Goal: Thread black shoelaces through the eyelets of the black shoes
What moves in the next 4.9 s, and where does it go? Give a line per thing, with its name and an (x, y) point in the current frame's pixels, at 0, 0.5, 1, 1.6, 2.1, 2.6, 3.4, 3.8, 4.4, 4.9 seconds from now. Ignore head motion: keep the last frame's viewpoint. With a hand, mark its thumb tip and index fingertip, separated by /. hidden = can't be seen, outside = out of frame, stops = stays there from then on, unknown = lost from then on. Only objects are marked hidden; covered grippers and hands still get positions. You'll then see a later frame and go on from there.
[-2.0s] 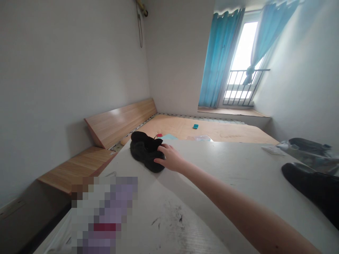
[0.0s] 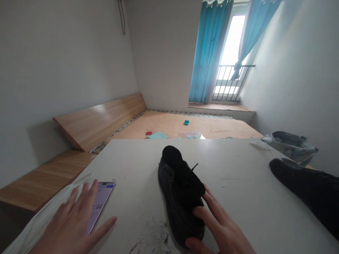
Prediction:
black leather shoe: (181, 205) (183, 202) (184, 197) (182, 199) (182, 199) (182, 198) (182, 206) (181, 207) (183, 227) (183, 201)
black shoelace: (193, 169) (194, 175) (203, 166) (196, 189) (233, 147) (226, 169) (216, 187) (235, 185) stops
black insole: (183, 175) (182, 176) (187, 181) (183, 176) (187, 182) (186, 182) (186, 179) (181, 182) (188, 175) (210, 189)
right hand: (192, 238)/(192, 217) (195, 177)/(187, 169) (218, 161)/(216, 170) (193, 199)/(188, 192) (268, 138)/(269, 145) (245, 146)/(237, 153) (220, 177)/(224, 182) (197, 186)/(205, 200) (210, 183)/(197, 182) (199, 177)/(198, 181)

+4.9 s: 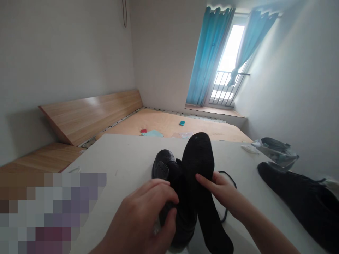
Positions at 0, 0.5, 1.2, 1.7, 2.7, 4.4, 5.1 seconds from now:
black leather shoe: (177, 198) (177, 203) (183, 204) (183, 203) (184, 214) (183, 211) (182, 211)
black insole: (204, 187) (199, 194) (204, 181) (213, 184) hidden hidden hidden
left hand: (168, 207)/(179, 204) (170, 180)/(172, 175) (165, 168)/(173, 171) (159, 179)/(173, 168) (157, 181)/(172, 169) (161, 185)/(178, 178) (160, 186)/(176, 178)
right hand: (194, 175)/(193, 179) (188, 178)/(198, 178) (197, 174)/(202, 181) (220, 197)/(215, 192) (168, 188)/(164, 183) unknown

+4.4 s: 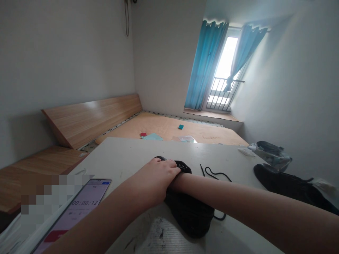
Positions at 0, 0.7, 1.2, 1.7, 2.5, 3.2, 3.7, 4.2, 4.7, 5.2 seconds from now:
black leather shoe: (188, 206) (187, 206) (181, 197) (180, 198) (185, 208) (188, 209) (178, 223) (174, 214) stops
black shoelace: (216, 176) (216, 176) (216, 176) (216, 176) (216, 176) (213, 192) (214, 174) (203, 149) (185, 170) (188, 178)
left hand: (167, 183)/(182, 177) (167, 183)/(180, 177) (167, 180)/(180, 178) (166, 181)/(180, 177) (176, 226)/(181, 217) (181, 219)/(186, 219) (181, 186)/(185, 169) (180, 137)/(187, 145) (150, 127)/(159, 117) (167, 162)/(165, 170)

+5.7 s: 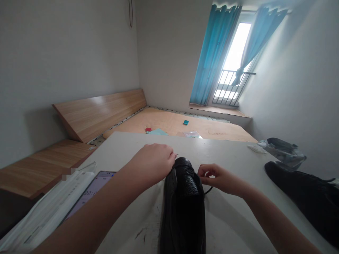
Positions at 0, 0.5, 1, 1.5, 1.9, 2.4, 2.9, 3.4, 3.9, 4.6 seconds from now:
black shoelace: (197, 178) (201, 190) (202, 192) (203, 191) (187, 163) (196, 163) (193, 161) (187, 158) (189, 159) (220, 169)
left hand: (173, 154)/(169, 166) (164, 171)/(162, 175) (169, 172)/(171, 171) (168, 175)/(175, 176) (174, 178)/(173, 181) (176, 176)/(175, 182) (178, 170)/(177, 176) (188, 143)/(193, 144) (195, 137)/(198, 139) (185, 166)/(182, 170)
right hand: (196, 180)/(200, 183) (195, 174)/(196, 176) (201, 176)/(193, 177) (197, 175)/(195, 179) (186, 148)/(187, 152) (191, 142)/(191, 146) (188, 145)/(188, 147) (186, 146)/(189, 147) (191, 140)/(195, 149) (241, 139)/(236, 159)

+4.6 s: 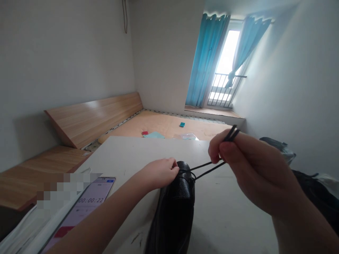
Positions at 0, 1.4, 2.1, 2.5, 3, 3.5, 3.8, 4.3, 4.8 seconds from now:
black shoelace: (204, 169) (199, 179) (208, 189) (203, 163) (204, 164) (199, 157) (205, 151) (180, 184) (172, 186)
left hand: (179, 168)/(177, 172) (181, 164)/(174, 171) (181, 175)/(190, 178) (174, 185)/(178, 187) (178, 200)/(178, 189) (194, 166)/(185, 185) (205, 162)/(201, 176) (137, 100)/(135, 118) (151, 178)/(148, 190)
right hand: (221, 142)/(218, 160) (197, 169)/(210, 184) (215, 151)/(223, 186) (217, 124)/(221, 142) (228, 127)/(237, 145) (218, 122)/(221, 138) (220, 122)/(211, 135) (220, 129)/(220, 142) (195, 196)/(199, 210)

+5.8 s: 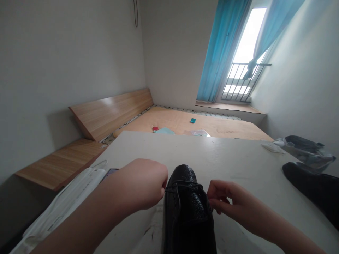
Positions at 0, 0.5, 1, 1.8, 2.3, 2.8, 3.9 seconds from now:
black leather shoe: (189, 213) (188, 213) (190, 214) (200, 215) (197, 221) stops
black shoelace: (184, 186) (185, 185) (188, 183) (190, 187) (212, 175) (210, 172) (219, 171)
left hand: (157, 189)/(153, 203) (160, 195)/(159, 205) (176, 188)/(175, 195) (183, 198)/(184, 208) (207, 153)/(206, 160) (218, 144)/(220, 145) (222, 139)/(222, 140)
right hand: (207, 203)/(211, 207) (205, 190)/(205, 197) (208, 210)/(199, 199) (204, 188)/(203, 198) (209, 147)/(208, 150) (217, 149)/(219, 148) (219, 156)/(217, 183)

